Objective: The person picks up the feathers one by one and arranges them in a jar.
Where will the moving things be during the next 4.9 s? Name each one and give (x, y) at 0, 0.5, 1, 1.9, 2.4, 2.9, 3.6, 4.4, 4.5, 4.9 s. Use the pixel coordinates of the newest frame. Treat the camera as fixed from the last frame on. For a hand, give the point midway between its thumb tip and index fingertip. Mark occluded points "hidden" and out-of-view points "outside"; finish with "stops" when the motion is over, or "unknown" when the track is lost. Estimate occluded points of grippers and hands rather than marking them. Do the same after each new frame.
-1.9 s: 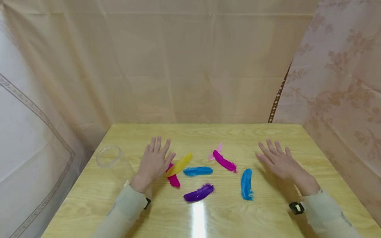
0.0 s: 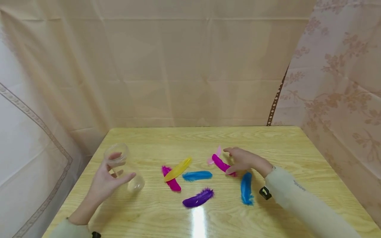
magenta feather: (223, 165) (223, 165) (223, 166) (224, 166) (224, 167) (224, 166) (224, 166) (217, 165) (215, 164) (205, 161)
right hand: (225, 161) (223, 163) (223, 165) (225, 169) (226, 169) (226, 169) (225, 169) (219, 168) (216, 168) (202, 161)

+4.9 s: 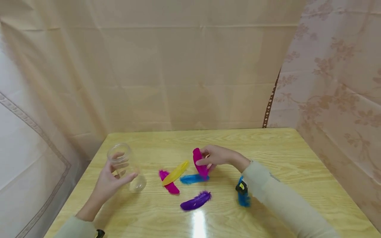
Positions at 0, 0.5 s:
magenta feather: (200, 163) (191, 158)
right hand: (198, 164) (187, 155)

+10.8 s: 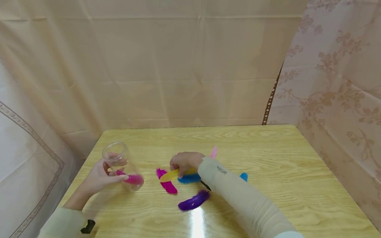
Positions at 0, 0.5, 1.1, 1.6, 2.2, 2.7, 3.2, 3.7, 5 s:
yellow feather: (176, 173) (176, 173) (177, 172) (170, 168) (153, 161) (145, 155) (142, 153) (137, 151) (118, 140)
right hand: (177, 175) (177, 175) (178, 174) (169, 168) (149, 161) (144, 154) (138, 149) (132, 147) (111, 130)

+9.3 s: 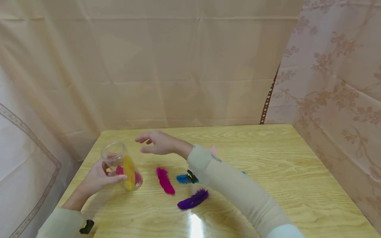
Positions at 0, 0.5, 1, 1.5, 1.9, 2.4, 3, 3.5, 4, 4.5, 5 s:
right hand: (139, 146) (155, 163) (159, 171) (160, 173) (162, 174) (162, 173) (161, 173) (161, 173) (159, 173) (159, 172) (154, 171)

